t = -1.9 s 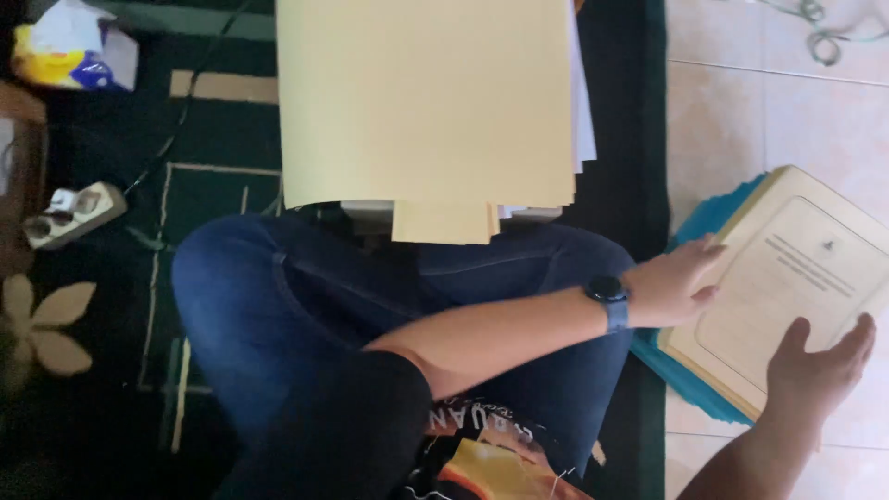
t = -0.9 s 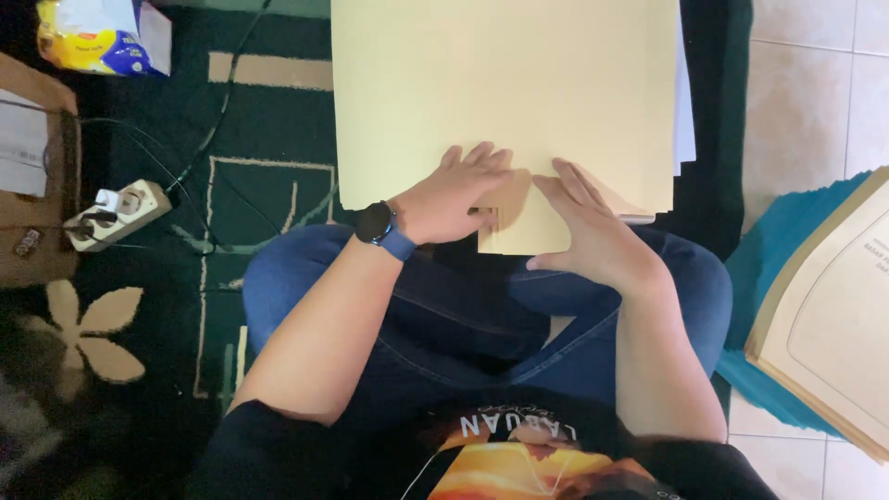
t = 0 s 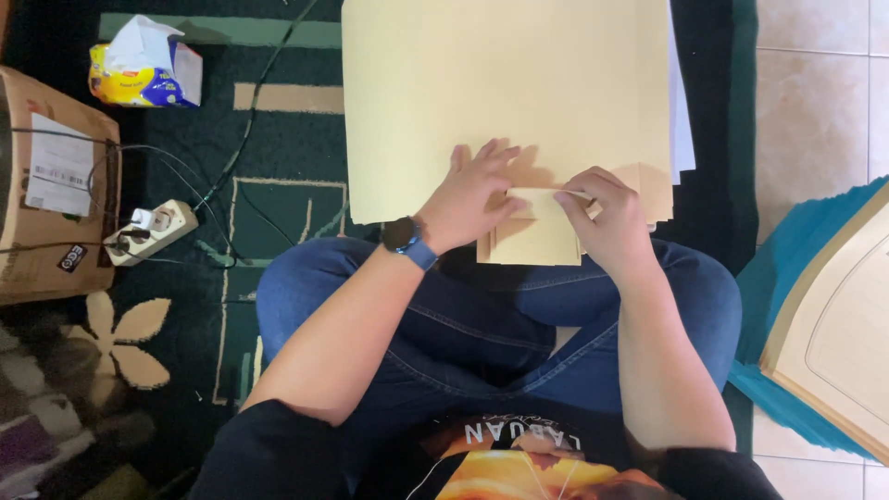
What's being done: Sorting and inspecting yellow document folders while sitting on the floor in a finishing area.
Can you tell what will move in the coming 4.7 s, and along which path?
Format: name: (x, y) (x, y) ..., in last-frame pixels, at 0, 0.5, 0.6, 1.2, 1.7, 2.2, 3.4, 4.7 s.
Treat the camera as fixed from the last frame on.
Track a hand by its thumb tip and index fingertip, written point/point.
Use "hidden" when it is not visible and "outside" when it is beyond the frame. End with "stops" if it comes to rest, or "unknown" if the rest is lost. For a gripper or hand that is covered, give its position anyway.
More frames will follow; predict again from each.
yellow document folder: (508, 103) (494, 98) (496, 95) (471, 91) (434, 97) (434, 98) (546, 130) (521, 151)
left hand: (521, 207)/(509, 201) (529, 196)/(496, 118) (530, 219)/(546, 141) (491, 217)/(533, 187) (515, 218)/(545, 182) (531, 226)/(549, 203) (390, 161)/(402, 131) (485, 168)/(490, 128)
right hand: (561, 196)/(560, 198) (557, 196)/(551, 182) (554, 196)/(547, 181) (635, 165)/(611, 142) (556, 198)/(541, 174) (557, 12)/outside (687, 139)/(741, 82) (532, 200)/(519, 159)

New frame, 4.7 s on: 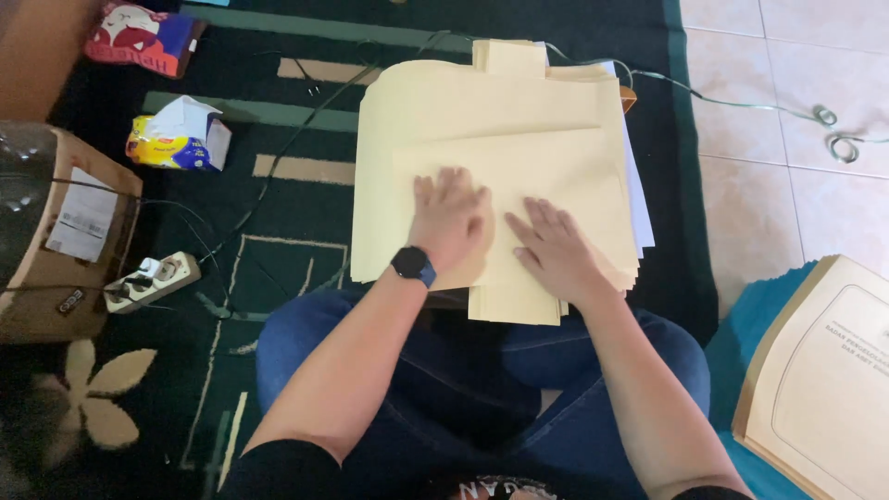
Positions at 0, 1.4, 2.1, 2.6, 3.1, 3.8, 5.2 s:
yellow document folder: (511, 208) (498, 198) (875, 288) (876, 409) (860, 397) (817, 361) (817, 361)
yellow document folder: (465, 100) (465, 100) (465, 100) (465, 100) (465, 100) (471, 179) (458, 167)
left hand: (479, 222)/(484, 190) (445, 266)/(457, 236) (755, 322)/(746, 287) (763, 411)/(750, 385) (761, 410)/(758, 367) (488, 317)/(502, 251) (489, 258)/(498, 248)
right hand: (519, 252)/(508, 217) (608, 222)/(620, 198) outside outside outside (525, 318)/(524, 262) (501, 269)/(496, 235)

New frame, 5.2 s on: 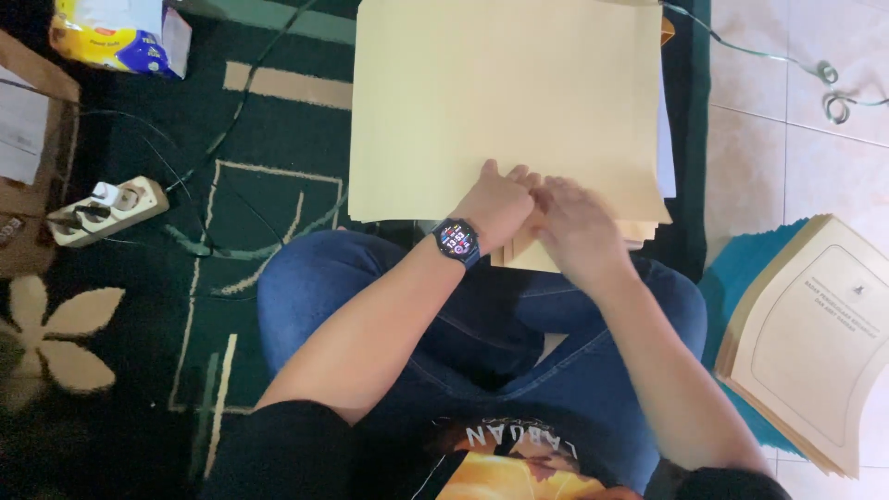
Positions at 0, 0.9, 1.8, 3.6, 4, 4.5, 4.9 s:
yellow document folder: (506, 106) (503, 108) (474, 102) (556, 186) (540, 186) (561, 181) outside
left hand: (521, 212)/(530, 202) (530, 231)/(554, 200) (559, 235)/(564, 221) (499, 154)/(490, 99) (528, 182)/(519, 137) (476, 247)/(503, 206) (690, 302)/(711, 297)
right hand: (536, 226)/(537, 189) (656, 218)/(644, 188) (601, 56)/(620, 21) (631, 200)/(641, 175) (595, 139)/(622, 108) (629, 261)/(655, 230) (784, 345)/(836, 324)

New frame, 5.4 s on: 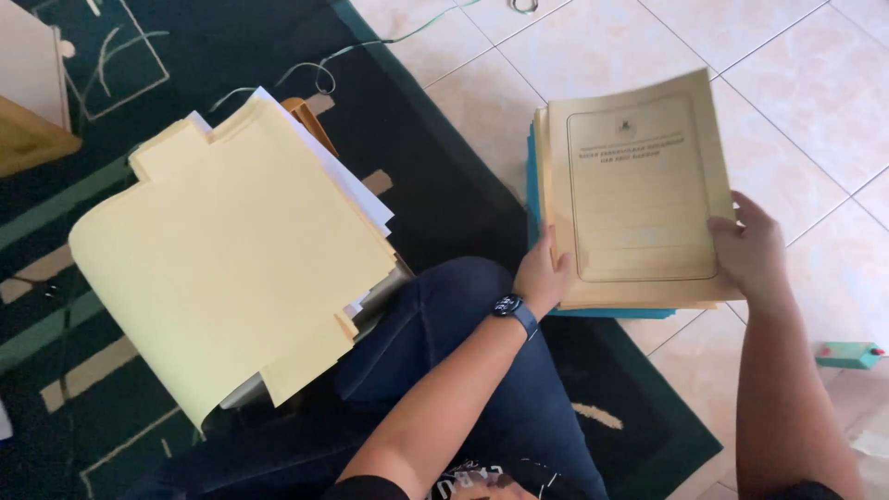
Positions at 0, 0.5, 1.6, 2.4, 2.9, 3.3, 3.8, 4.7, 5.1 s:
yellow document folder: (642, 194) (608, 197) (442, 248) stops
yellow document folder: (233, 257) (233, 257) (134, 302) (148, 284) (113, 306) (109, 324) (147, 309) (173, 338) (176, 279)
left hand: (565, 257)/(544, 230) (545, 262)/(536, 245) (245, 346)/(251, 346) (267, 323)/(272, 305) (236, 341)/(217, 287) (275, 351)/(255, 305) (288, 345)/(288, 308) (166, 435)/(175, 403) (50, 386)/(64, 371)
right hand: (721, 228)/(725, 196) (674, 234)/(684, 210) (280, 330)/(263, 311) (252, 313)/(243, 306) (256, 307)/(243, 277) (252, 300)/(255, 266) (258, 249)/(243, 217) (356, 209)/(337, 175) (322, 198)/(314, 187)

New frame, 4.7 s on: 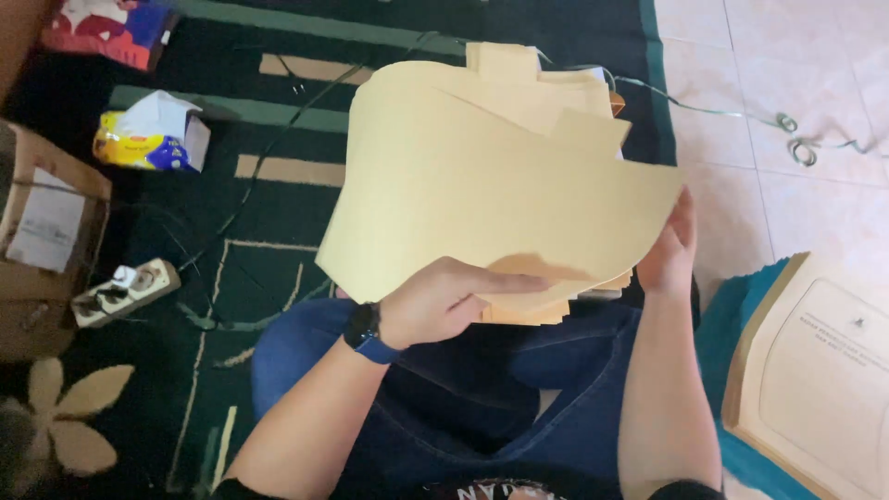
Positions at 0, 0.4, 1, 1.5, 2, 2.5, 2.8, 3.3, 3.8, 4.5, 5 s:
yellow document folder: (493, 208) (531, 168) (480, 196) (485, 196) (521, 189) outside (867, 369) (848, 368) (798, 336) stops
yellow document folder: (528, 94) (528, 94) (528, 94) (528, 94) (528, 94) (528, 94) (528, 94) (528, 94) (528, 94) (417, 162) (430, 161)
left hand: (488, 288)/(538, 275) (394, 170)/(401, 165) (457, 191)/(444, 159) (456, 196)/(452, 163) (463, 246)/(481, 225) (834, 342)/(846, 321) (761, 380)/(759, 340) (753, 377)/(740, 349) (547, 294)/(557, 250) (486, 244)/(481, 241) (511, 237)/(484, 182)
right hand: (663, 221)/(685, 185) (640, 190)/(643, 177) (544, 201)/(543, 173) (552, 155)/(566, 124) (636, 270)/(649, 234) outside outside (869, 452)/(882, 465) (660, 330)/(667, 301) (532, 245)/(533, 224) (536, 226)/(523, 210)

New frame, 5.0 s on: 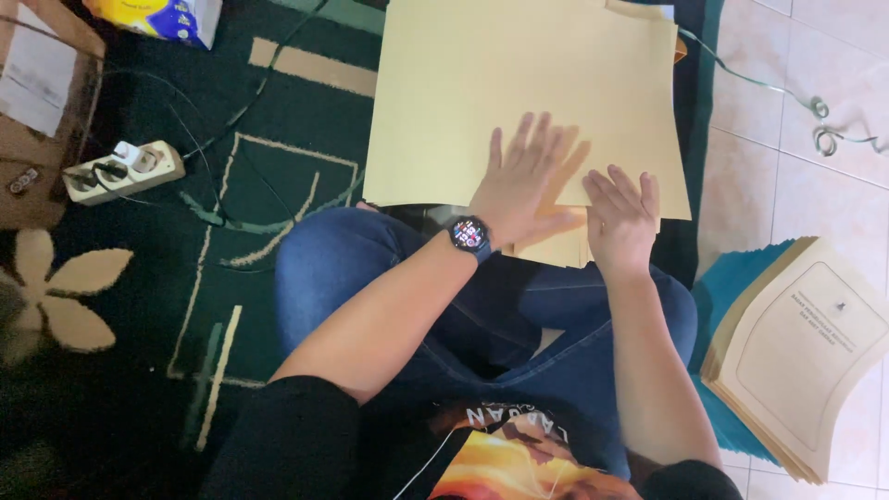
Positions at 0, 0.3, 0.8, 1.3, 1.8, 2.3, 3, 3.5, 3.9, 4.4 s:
yellow document folder: (525, 100) (519, 100) (499, 109) (491, 114) (487, 114) (585, 201) (546, 158) (542, 168) (539, 173) (592, 181)
left hand: (569, 203)/(554, 140) (557, 205)/(566, 166) (542, 229)/(574, 197) (566, 240)/(586, 223) (559, 230)/(587, 205) (585, 275)/(627, 306) (475, 119)/(453, 79) (531, 165)/(526, 128) (538, 208)/(524, 143) (549, 249)/(586, 232)
right hand: (592, 197)/(584, 178) (570, 211)/(566, 194) (640, 197)/(623, 175) (598, 130)/(603, 95) (607, 127)/(607, 99) (739, 206)/(757, 169) (673, 176)/(687, 157) (566, 137)/(575, 101) (627, 198)/(653, 164) (739, 275)/(776, 255)

